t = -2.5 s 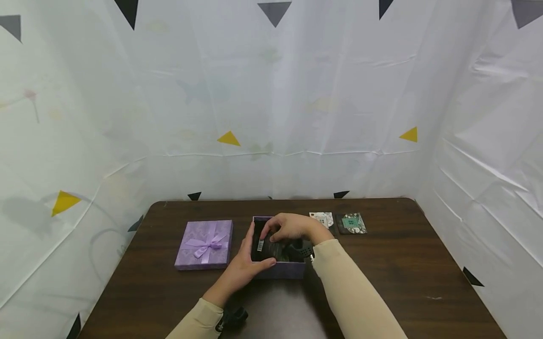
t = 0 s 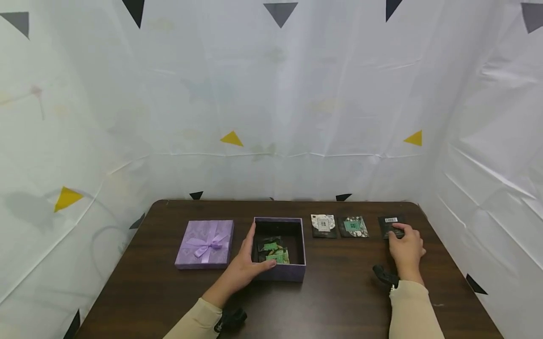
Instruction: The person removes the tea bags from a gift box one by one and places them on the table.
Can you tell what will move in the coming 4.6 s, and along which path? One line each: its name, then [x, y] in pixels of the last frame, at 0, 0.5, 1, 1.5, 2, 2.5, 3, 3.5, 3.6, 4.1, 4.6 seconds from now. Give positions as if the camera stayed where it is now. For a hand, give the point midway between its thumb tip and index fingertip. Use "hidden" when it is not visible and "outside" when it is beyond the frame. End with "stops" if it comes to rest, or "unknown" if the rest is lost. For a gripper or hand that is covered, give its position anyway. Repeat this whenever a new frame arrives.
right hand: [390, 225] [381, 226] [381, 225] [391, 222] [398, 211] [377, 196] [300, 214] [266, 233] [264, 238] [260, 237] [261, 245]

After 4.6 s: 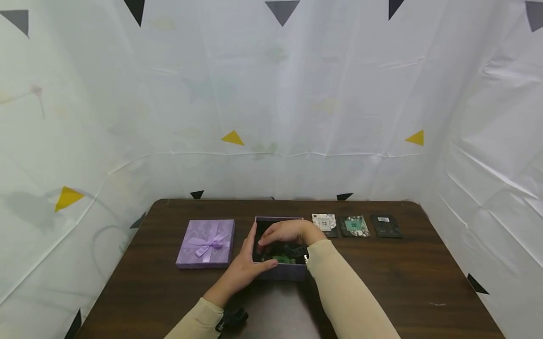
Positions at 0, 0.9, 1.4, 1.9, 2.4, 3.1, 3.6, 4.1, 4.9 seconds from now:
green tea bag: [281, 257] [280, 254] [278, 250] [284, 237] [316, 228] [332, 259] stops
right hand: [262, 244] [269, 241] [269, 234] [283, 219] [316, 210] [329, 240] [326, 247] stops

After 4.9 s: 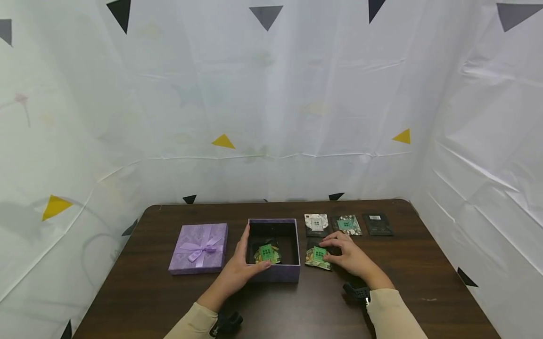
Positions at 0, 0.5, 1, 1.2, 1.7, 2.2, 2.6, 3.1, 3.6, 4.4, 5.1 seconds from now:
green tea bag: [266, 251] [266, 251] [266, 251] [266, 251] [266, 251] [266, 251] [266, 251] [262, 253] [260, 253] [264, 247] [296, 233]
right hand: [321, 249] [324, 243] [330, 224] [321, 217] [276, 217] [268, 225] [265, 234] [265, 235] [262, 238] [265, 237] [296, 217]

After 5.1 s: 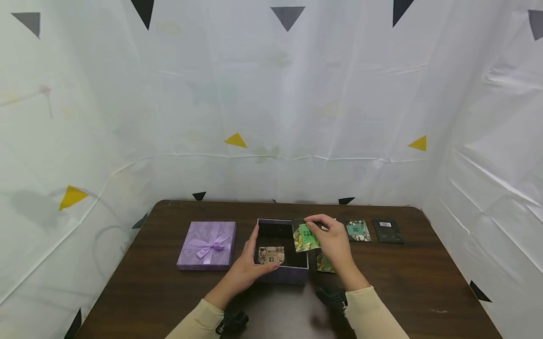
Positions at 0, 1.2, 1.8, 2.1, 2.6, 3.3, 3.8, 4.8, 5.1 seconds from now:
green tea bag: [306, 235] [367, 260] stops
right hand: [306, 219] [364, 247] [358, 252] [358, 252] [355, 250] [366, 244] [371, 231] [283, 231] [275, 237]

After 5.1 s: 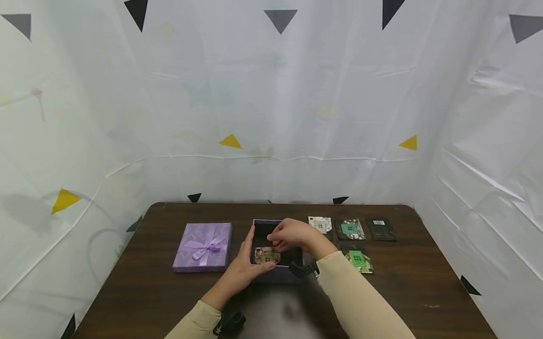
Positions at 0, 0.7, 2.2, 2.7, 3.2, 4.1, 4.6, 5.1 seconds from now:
pinkish-beige tea bag: [267, 255] [267, 255] [264, 250] [266, 237] [270, 226] [334, 232] [385, 250] [392, 256]
right hand: [271, 237] [273, 248] [271, 247] [268, 229] [278, 223] [342, 225] [391, 242] [401, 249]

